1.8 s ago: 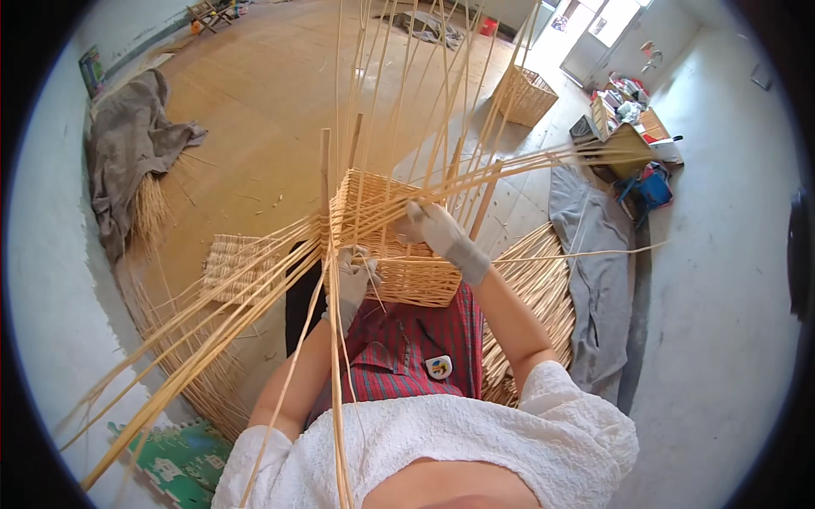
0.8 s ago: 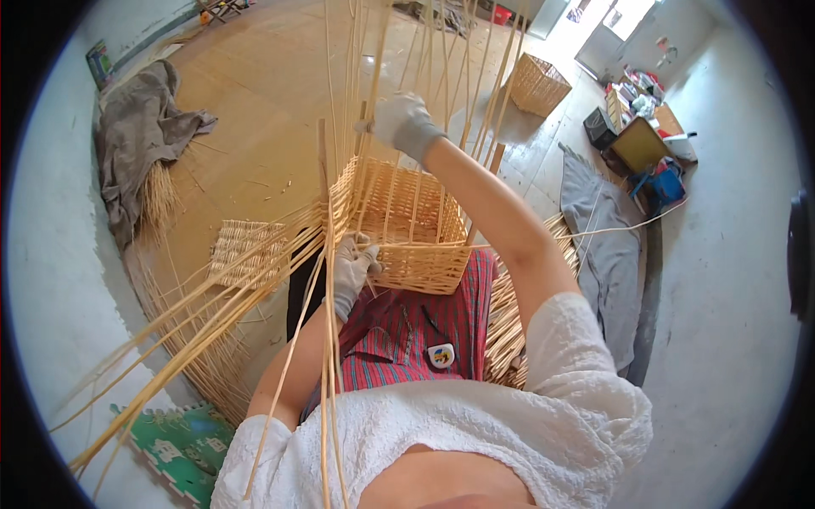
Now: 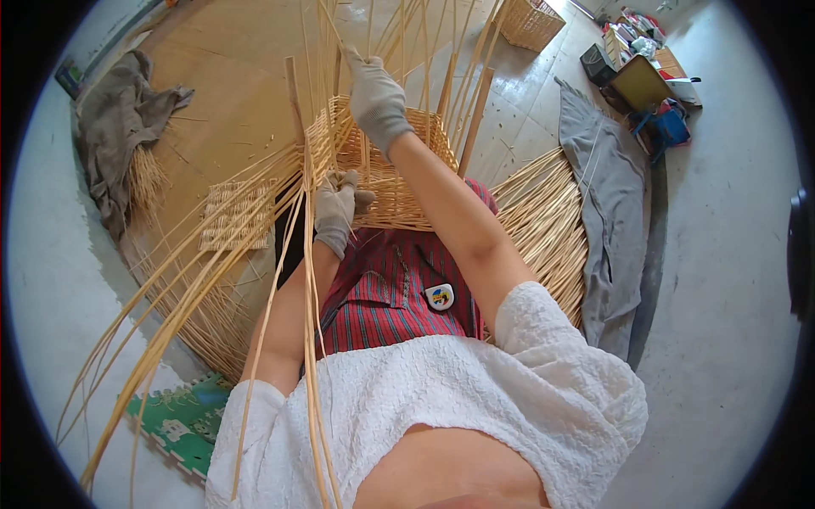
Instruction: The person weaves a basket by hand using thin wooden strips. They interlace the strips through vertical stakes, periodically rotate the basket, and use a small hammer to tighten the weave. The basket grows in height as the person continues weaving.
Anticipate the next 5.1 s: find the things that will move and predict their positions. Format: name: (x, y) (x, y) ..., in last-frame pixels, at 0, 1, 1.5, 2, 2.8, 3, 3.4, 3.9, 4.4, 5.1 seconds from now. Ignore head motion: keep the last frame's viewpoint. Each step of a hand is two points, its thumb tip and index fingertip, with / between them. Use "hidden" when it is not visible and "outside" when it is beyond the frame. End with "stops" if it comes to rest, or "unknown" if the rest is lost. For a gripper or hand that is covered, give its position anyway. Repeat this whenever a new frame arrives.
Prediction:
left hand: (354, 172)/(356, 178) (410, 168)/(400, 180) (320, 209)/(321, 196) (266, 211)/(261, 201) (315, 205)/(281, 156) (246, 197)/(258, 167) (342, 189)/(328, 177) (337, 175)/(322, 165) (325, 203)/(314, 193) (385, 154)/(370, 147)
right hand: (362, 92)/(362, 53) (464, 159)/(467, 132) (444, 134)/(447, 115) (530, 114)/(542, 109) (320, 333)/(331, 313) (429, 162)/(415, 172) (428, 172)/(427, 163) (341, 93)/(346, 62) (436, 181)/(438, 176) (471, 165)/(461, 161)

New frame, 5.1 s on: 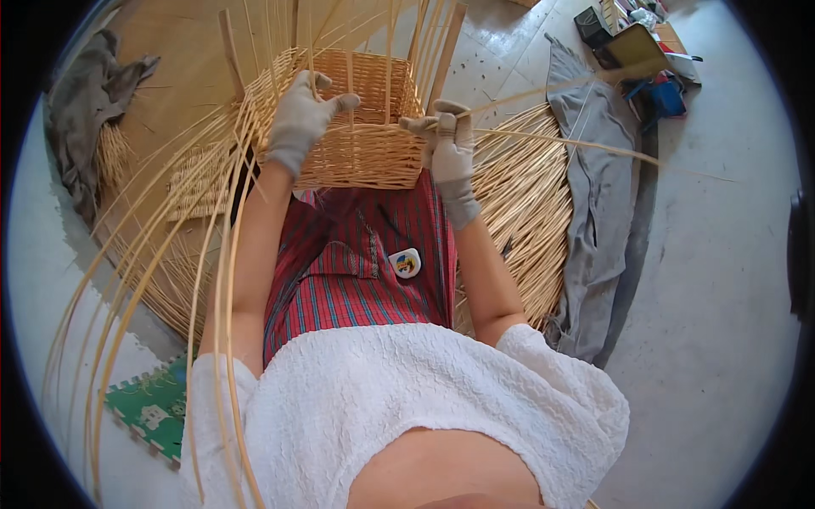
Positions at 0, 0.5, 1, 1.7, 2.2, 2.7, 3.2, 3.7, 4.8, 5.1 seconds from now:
left hand: (348, 103)/(331, 97) (392, 122)/(389, 118) (405, 146)/(379, 103) (443, 29)/(426, 33) (275, 179)/(265, 159) (277, 175)/(259, 148) (276, 180)/(259, 151) (308, 129)/(302, 120) (376, 118)/(365, 125) (326, 144)/(324, 133)
right hand: (442, 115)/(431, 110) (450, 70)/(460, 49) (446, 149)/(461, 121) (412, 109)/(434, 104) (361, 105)/(379, 73) (270, 70)/(292, 56) (333, 110)/(325, 107) (341, 86)/(347, 57) (439, 84)/(459, 55) (413, 144)/(421, 122)

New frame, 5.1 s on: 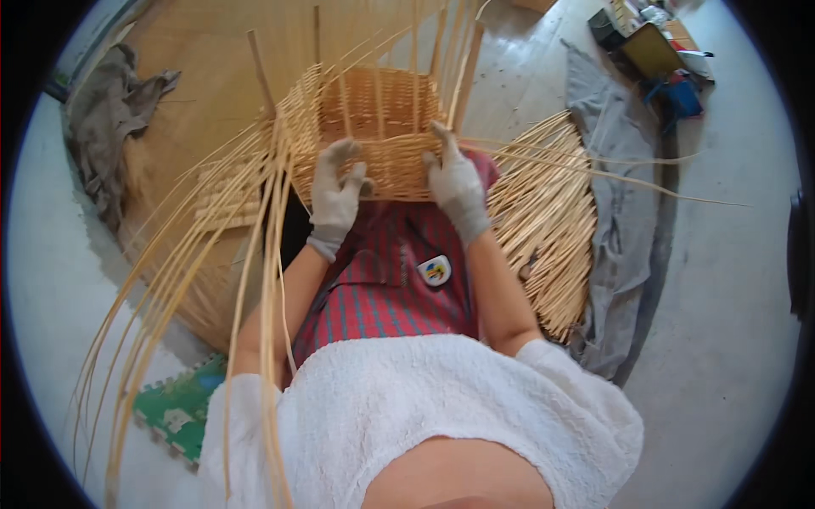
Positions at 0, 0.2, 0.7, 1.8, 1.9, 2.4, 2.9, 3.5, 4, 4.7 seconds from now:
left hand: (349, 160)/(346, 149) (237, 216)/(250, 198) (223, 181)/(221, 154) (312, 149)/(299, 135) (307, 148)/(293, 134) (306, 148)/(290, 141) (360, 132)/(362, 140) (389, 123)/(389, 116) (425, 140)/(409, 115) (440, 67)/(440, 47)
right hand: (434, 157)/(441, 134) (375, 183)/(373, 155) (335, 244)/(340, 244) (319, 63)/(317, 33) (304, 55)/(296, 4) (344, 97)/(364, 66) (422, 125)/(427, 113) (497, 139)/(505, 134) (521, 122)/(537, 102) (432, 115)/(448, 118)

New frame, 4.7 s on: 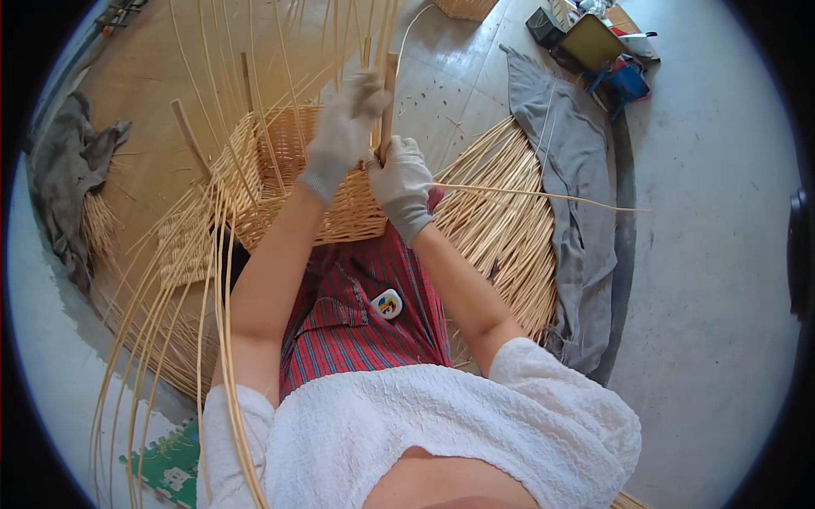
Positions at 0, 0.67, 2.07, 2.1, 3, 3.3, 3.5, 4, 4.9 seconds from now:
left hand: (371, 104)/(370, 82) (242, 234)/(222, 222) (280, 186)/(280, 167) (275, 184)/(273, 163) (244, 231)/(239, 224) (219, 274)/(213, 248) (206, 250)/(199, 216) (249, 215)/(231, 202) (256, 219)/(242, 210)
right hand: (370, 152)/(387, 153) (265, 255)/(255, 244) (361, 168)/(364, 143) (372, 177)/(373, 156) (356, 191)/(360, 152) (235, 362)/(225, 352) (271, 352)/(279, 335) (346, 170)/(340, 167) (363, 177)/(358, 174)

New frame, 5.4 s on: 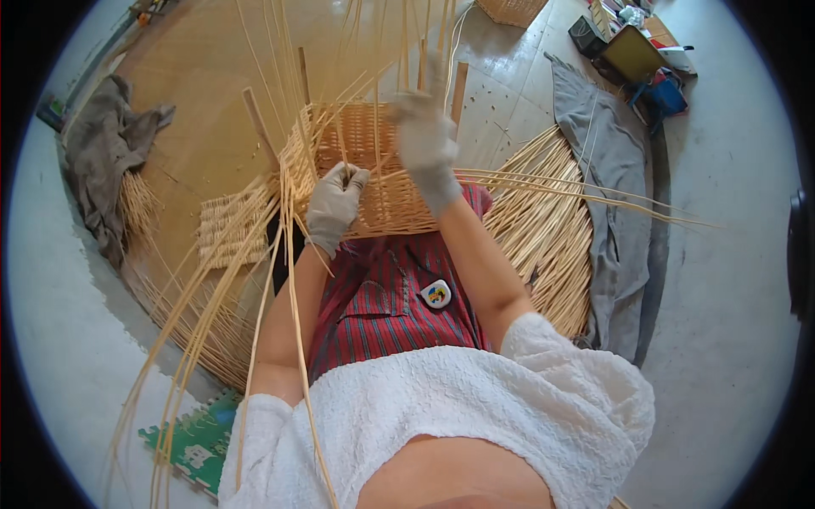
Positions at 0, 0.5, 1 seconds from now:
unfinished wicker basket with long strips: (363, 172) (365, 171) (380, 169)
left hand: (367, 174)/(362, 178) (408, 193)/(429, 161) (312, 224)/(292, 195)
right hand: (411, 129)/(412, 101) (456, 139)/(463, 113) (300, 115)/(347, 97)

